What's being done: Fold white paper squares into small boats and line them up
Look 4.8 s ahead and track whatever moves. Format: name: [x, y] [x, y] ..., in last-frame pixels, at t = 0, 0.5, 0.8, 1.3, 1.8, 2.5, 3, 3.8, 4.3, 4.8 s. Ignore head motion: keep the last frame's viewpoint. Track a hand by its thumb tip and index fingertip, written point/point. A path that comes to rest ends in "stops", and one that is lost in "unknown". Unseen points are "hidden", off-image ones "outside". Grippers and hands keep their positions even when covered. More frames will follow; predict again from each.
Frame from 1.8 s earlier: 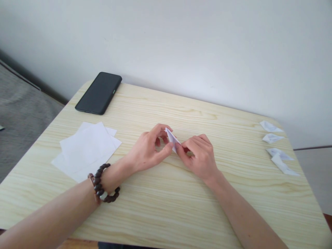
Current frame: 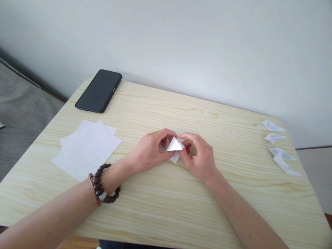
partly folded white paper boat: [175, 147] [177, 144] [175, 141] [176, 140] [178, 139] [178, 145] [178, 144] [177, 146] [176, 145] [174, 144]
left hand: [174, 149]/[177, 140] [177, 145]/[177, 137] [172, 136]/[176, 132] [174, 135]/[176, 132] [175, 134]/[176, 131] [178, 140]/[180, 136] [177, 139]/[181, 135] [178, 140]/[178, 136] [177, 139]/[176, 138] [176, 137]/[176, 135]
right hand: [181, 146]/[179, 139] [186, 146]/[181, 140] [186, 147]/[174, 141] [187, 148]/[173, 141] [188, 147]/[184, 131] [189, 144]/[180, 142] [186, 144]/[181, 137] [188, 143]/[178, 139] [188, 144]/[178, 141] [185, 147]/[179, 146]

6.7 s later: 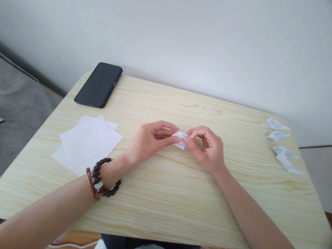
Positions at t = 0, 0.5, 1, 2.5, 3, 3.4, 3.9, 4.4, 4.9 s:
left hand: [182, 140]/[178, 132] [180, 139]/[176, 135] [181, 141]/[180, 135] [173, 143]/[183, 137] [174, 143]/[183, 137] [172, 141]/[174, 136] [170, 141]/[176, 134] [178, 138]/[186, 130] [179, 136]/[185, 129]
right hand: [185, 141]/[189, 141] [184, 142]/[185, 141] [190, 137]/[188, 135] [186, 142]/[189, 142] [186, 141]/[186, 138] [183, 144]/[182, 142] [185, 142]/[184, 139] [190, 140]/[184, 136] [191, 141]/[181, 136]

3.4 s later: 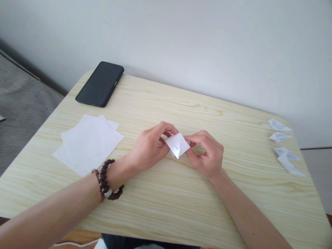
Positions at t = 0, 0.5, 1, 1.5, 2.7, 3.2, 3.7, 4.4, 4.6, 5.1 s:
partly folded white paper boat: [177, 145] [178, 144] [180, 140] [179, 141] [182, 150] [181, 154] [181, 154] [179, 152] [178, 150] [177, 149]
left hand: [173, 141]/[176, 136] [171, 141]/[177, 134] [180, 138]/[187, 130] [181, 136]/[186, 129] [185, 143]/[182, 142] [184, 146]/[181, 148] [183, 146]/[179, 150] [181, 145]/[179, 147] [181, 144]/[181, 145] [181, 142]/[181, 144]
right hand: [184, 144]/[183, 142] [186, 142]/[185, 139] [192, 140]/[185, 136] [192, 141]/[182, 136] [186, 143]/[185, 145] [186, 145]/[185, 148] [184, 146]/[185, 150] [185, 149]/[188, 148] [184, 147]/[187, 149] [183, 146]/[185, 149]

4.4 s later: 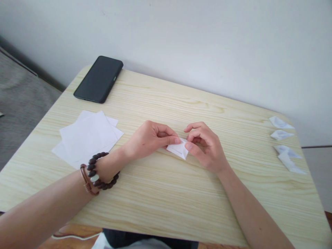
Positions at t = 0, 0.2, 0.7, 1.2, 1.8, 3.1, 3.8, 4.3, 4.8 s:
partly folded white paper boat: [179, 149] [178, 147] [177, 146] [180, 145] [180, 143] [178, 137] stops
left hand: [181, 141]/[180, 143] [182, 140]/[181, 142] [181, 139]/[181, 141] [183, 142]/[181, 133] [182, 139]/[182, 136] [174, 134]/[176, 133] [178, 141]/[181, 131] [174, 142]/[182, 132] [177, 146]/[182, 139]
right hand: [185, 146]/[188, 145] [184, 144]/[187, 146] [184, 143]/[186, 146] [186, 142]/[189, 147] [186, 142]/[188, 145] [185, 137]/[186, 136] [187, 145]/[183, 142] [188, 143]/[184, 140] [189, 143]/[183, 139]

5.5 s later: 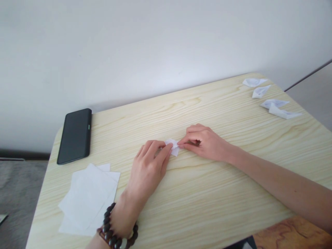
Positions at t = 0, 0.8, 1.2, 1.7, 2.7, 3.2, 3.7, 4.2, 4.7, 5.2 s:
partly folded white paper boat: [173, 147] [176, 150] [177, 150] [177, 149] [178, 151] [178, 152] [177, 150] [175, 146] stops
left hand: [169, 153]/[173, 146] [169, 150]/[168, 150] [170, 151]/[169, 151] [171, 149]/[168, 150] [170, 148]/[166, 144] [171, 149]/[175, 144] [171, 151]/[174, 141] [172, 149]/[173, 140] [168, 148]/[174, 144] [171, 149]/[172, 145]
right hand: [180, 146]/[179, 147] [176, 143]/[184, 146] [178, 143]/[183, 147] [178, 143]/[180, 145] [176, 144]/[184, 141] [180, 148]/[185, 145] [182, 146]/[182, 146] [181, 146]/[177, 143] [181, 146]/[180, 147] [181, 144]/[182, 145]

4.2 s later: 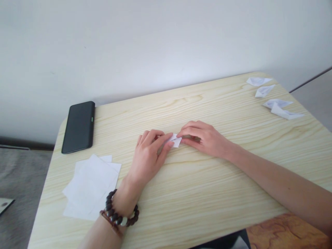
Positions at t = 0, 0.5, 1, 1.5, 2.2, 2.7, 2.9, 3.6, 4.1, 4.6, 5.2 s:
partly folded white paper boat: [175, 140] [173, 140] [173, 139] [175, 143] [176, 146] [173, 147] [173, 146] [172, 146] [171, 145] [171, 144] [175, 144]
left hand: [172, 143]/[173, 135] [168, 142]/[173, 139] [171, 144]/[172, 140] [170, 144]/[172, 142] [171, 145]/[173, 145] [167, 148]/[171, 145] [167, 148]/[171, 146] [163, 151]/[170, 149] [172, 146]/[166, 148] [174, 146]/[170, 143] [174, 143]/[173, 142]
right hand: [181, 141]/[177, 138] [181, 141]/[179, 142] [181, 139]/[181, 140] [180, 140]/[182, 141] [178, 143]/[181, 141] [183, 140]/[176, 145] [183, 141]/[176, 146] [184, 142]/[176, 145] [185, 142]/[176, 146] [178, 145]/[178, 143] [179, 142]/[179, 143]

